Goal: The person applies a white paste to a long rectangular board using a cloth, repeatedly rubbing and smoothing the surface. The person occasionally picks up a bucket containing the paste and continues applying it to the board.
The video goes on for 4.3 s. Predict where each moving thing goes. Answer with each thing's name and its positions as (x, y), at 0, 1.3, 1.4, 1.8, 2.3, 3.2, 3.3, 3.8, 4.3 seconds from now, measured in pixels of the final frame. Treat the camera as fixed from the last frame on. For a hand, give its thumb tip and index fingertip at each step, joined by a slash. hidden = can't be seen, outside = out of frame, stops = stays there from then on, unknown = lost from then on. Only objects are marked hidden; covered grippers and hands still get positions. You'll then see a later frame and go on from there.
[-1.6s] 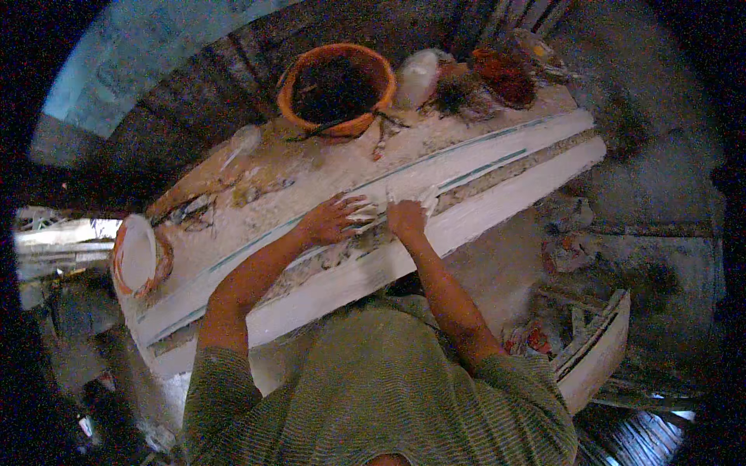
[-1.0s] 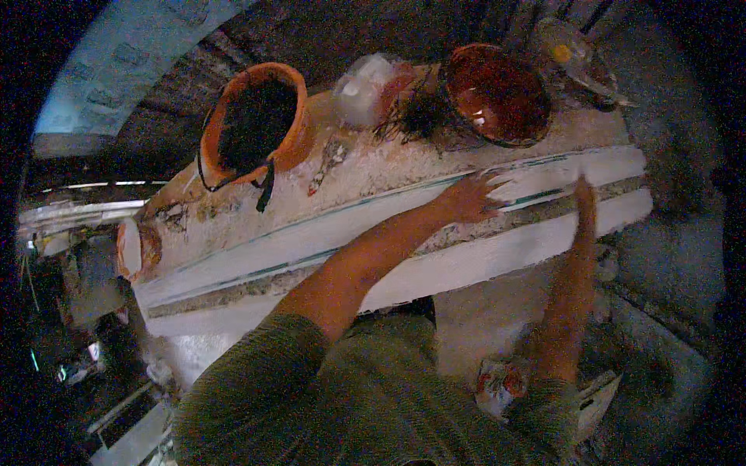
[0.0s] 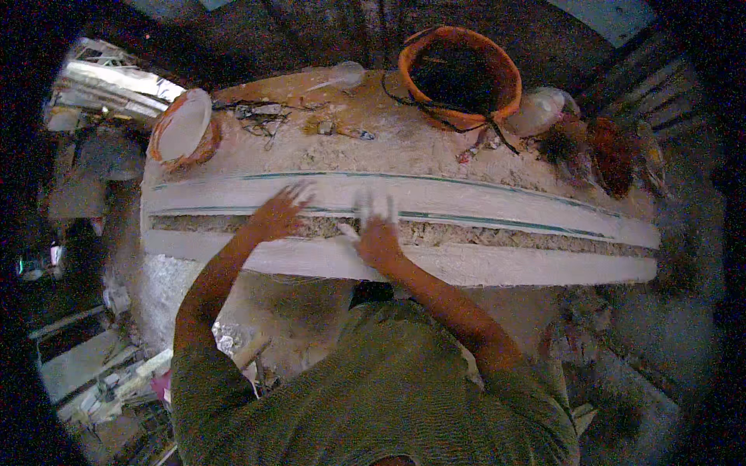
small white paste-soaked cloth: (377, 210) (644, 238) (638, 240) (608, 237) (600, 231) (593, 238) (582, 234) (580, 215) (589, 240)
left hand: (302, 224)/(314, 196) (607, 244)/(613, 226) (609, 250)/(618, 236) (554, 252)/(564, 230) (518, 234)/(532, 221) (538, 233)/(550, 220) (527, 231)/(539, 213) (512, 235)/(525, 213) (532, 236)/(539, 227)
right hand: (341, 224)/(362, 192) (638, 237)/(636, 239) (629, 239)/(630, 239) (597, 235)/(606, 229) (592, 239)/(603, 229) (584, 252)/(587, 240) (580, 250)/(581, 239) (578, 228)/(580, 225) (568, 249)/(572, 250)

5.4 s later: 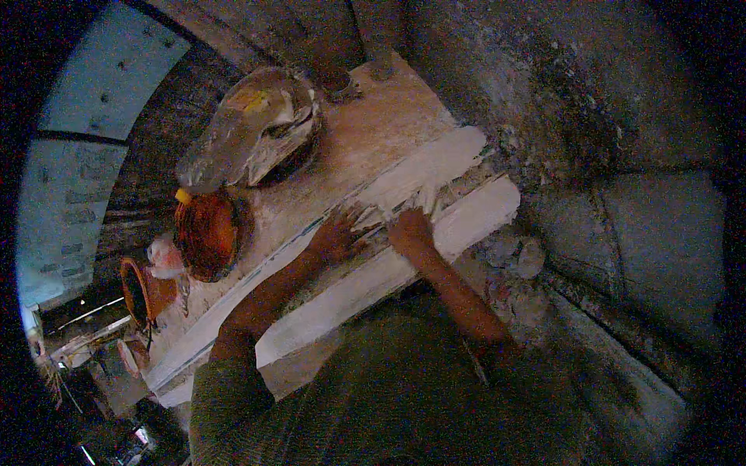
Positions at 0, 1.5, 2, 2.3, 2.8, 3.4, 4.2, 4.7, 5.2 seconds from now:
small white paste-soaked cloth: (414, 202) (264, 291) (288, 273) (259, 275) (457, 161) (496, 149) (368, 209) (484, 147) (424, 197)
left hand: (368, 245)/(375, 223) (227, 340)/(217, 320) (223, 336)/(220, 313) (242, 322)/(240, 296) (287, 298)/(287, 264) (451, 216)/(453, 182) (291, 308)/(291, 285) (367, 259)/(378, 238) (364, 246)/(368, 222)
right hand: (391, 225)/(400, 224) (264, 313)/(274, 300) (278, 293)/(292, 280) (247, 302)/(262, 289) (442, 179)/(445, 174) (481, 168)/(488, 163) (351, 239)/(365, 230) (490, 177)/(496, 167) (418, 214)/(429, 199)

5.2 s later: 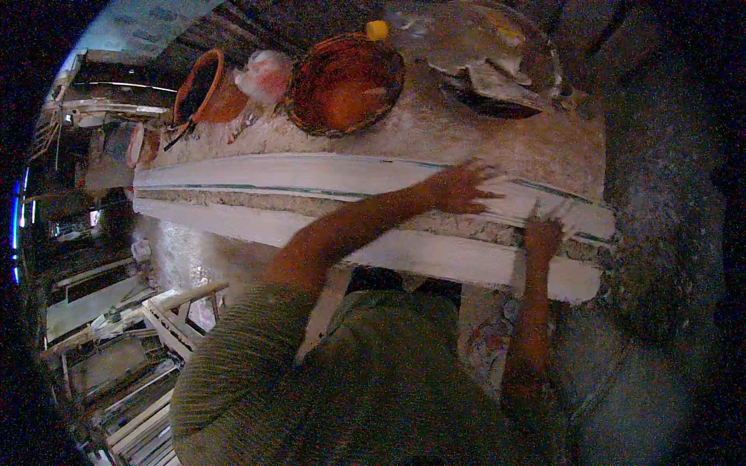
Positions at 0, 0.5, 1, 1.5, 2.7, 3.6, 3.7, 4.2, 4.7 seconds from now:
small white paste-soaked cloth: (543, 213) (356, 182) (382, 196) (445, 209) (384, 207) (474, 190) (492, 189) (614, 241) (516, 217)
left hand: (487, 212)/(504, 196) (265, 197)/(278, 181) (308, 197)/(327, 187) (391, 189)/(413, 176) (319, 208)/(338, 198) (391, 216)/(410, 206) (412, 219)/(433, 208) (567, 250)/(583, 240) (426, 211)/(444, 193)
right hand: (529, 222)/(543, 218) (328, 202)/(347, 183) (348, 213)/(371, 199) (413, 218)/(435, 219) (357, 213)/(376, 208) (449, 193)/(462, 199) (469, 192)/(481, 200) (596, 247)/(599, 252) (489, 218)/(504, 223)

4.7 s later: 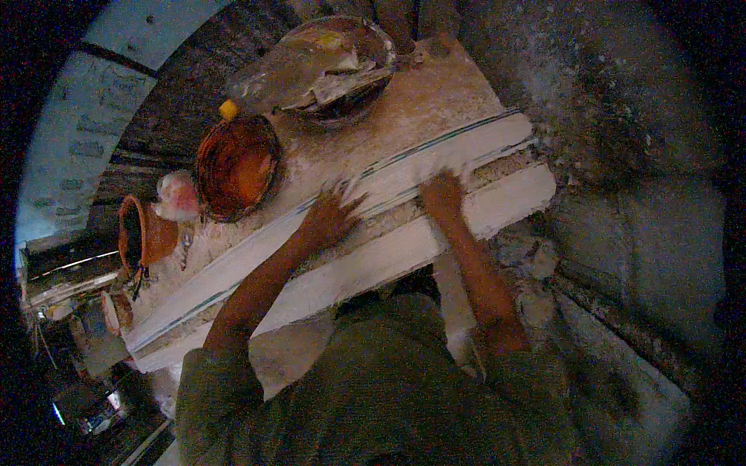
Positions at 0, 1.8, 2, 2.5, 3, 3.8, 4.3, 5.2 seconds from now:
small white paste-soaked cloth: (438, 171) (325, 222) (371, 191) (286, 237) (447, 150) (425, 181) (307, 235) (317, 206)
left hand: (361, 218)/(366, 194) (248, 306)/(231, 291) (249, 305)/(231, 290) (268, 280)/(268, 260) (321, 258)/(329, 237) (309, 306)/(290, 292) (316, 336)/(294, 328) (293, 343)/(275, 338)
right hand: (417, 189)/(433, 183) (314, 257)/(331, 233) (352, 225)/(367, 204) (275, 262)/(289, 246) (438, 163)/(443, 163) (448, 207)/(441, 186) (330, 244)/(314, 228) (344, 213)/(331, 200)

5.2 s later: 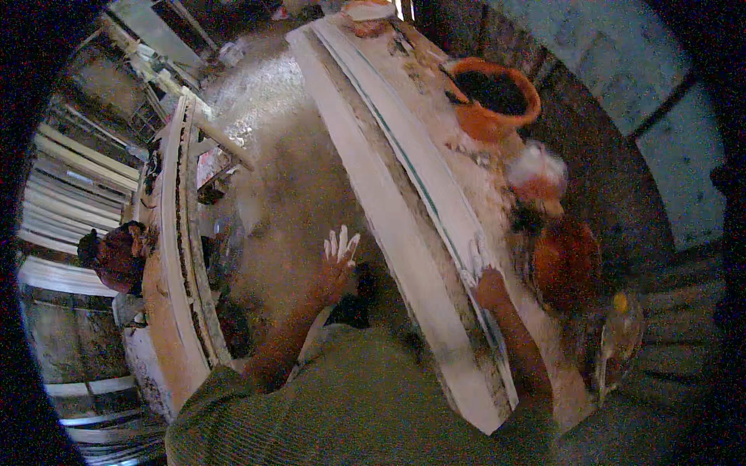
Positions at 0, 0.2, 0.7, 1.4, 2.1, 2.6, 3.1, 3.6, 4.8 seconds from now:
small white paste-soaked cloth: (479, 261) (463, 217) (418, 134) (366, 68) (344, 40) (329, 56) (410, 74) (412, 78) (322, 39)
left hand: (354, 259)/(356, 234) (354, 230)/(356, 208) (334, 163)/(342, 145) (287, 94)/(289, 82) (260, 68)/(265, 63) (271, 55)/(278, 53) (288, 42)/(296, 40) unknown
right hand: (474, 290)/(485, 274) (454, 242)/(467, 234) (410, 151)/(422, 147) (358, 82)/(371, 80) (333, 43)/(340, 41) (319, 57)/(330, 56) (398, 74)/(404, 80) (401, 78)/(406, 81) (318, 42)/(325, 43)

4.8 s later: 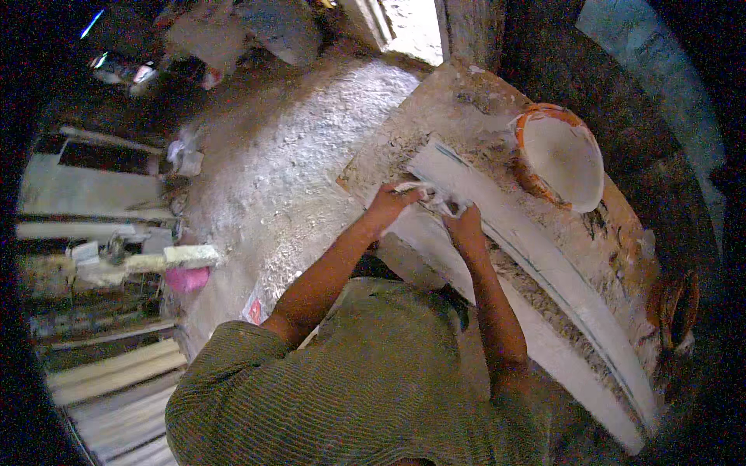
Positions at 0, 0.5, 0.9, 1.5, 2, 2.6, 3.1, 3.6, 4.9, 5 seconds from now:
small white paste-soaked cloth: (444, 203) (413, 183) (413, 204) (490, 272) (417, 211) (454, 244) (397, 202) (485, 289) (530, 327) (541, 345)
left hand: (424, 193)/(423, 188) (374, 185)/(377, 167) (367, 187)/(372, 180) (370, 192)/(375, 176) (363, 195)/(368, 183) (363, 190)/(366, 179) (364, 190)/(368, 181) (366, 178)/(367, 155) (481, 323)/(500, 309) (484, 332)/(506, 322)
right hand: (436, 212)/(444, 203) (384, 203)/(399, 198) (384, 211)/(401, 209) (462, 261)/(476, 277) (388, 205)/(406, 209) (427, 237)/(439, 246) (365, 208)/(374, 206) (460, 266)/(470, 270) (516, 318)/(523, 324) (529, 331)/(528, 336)

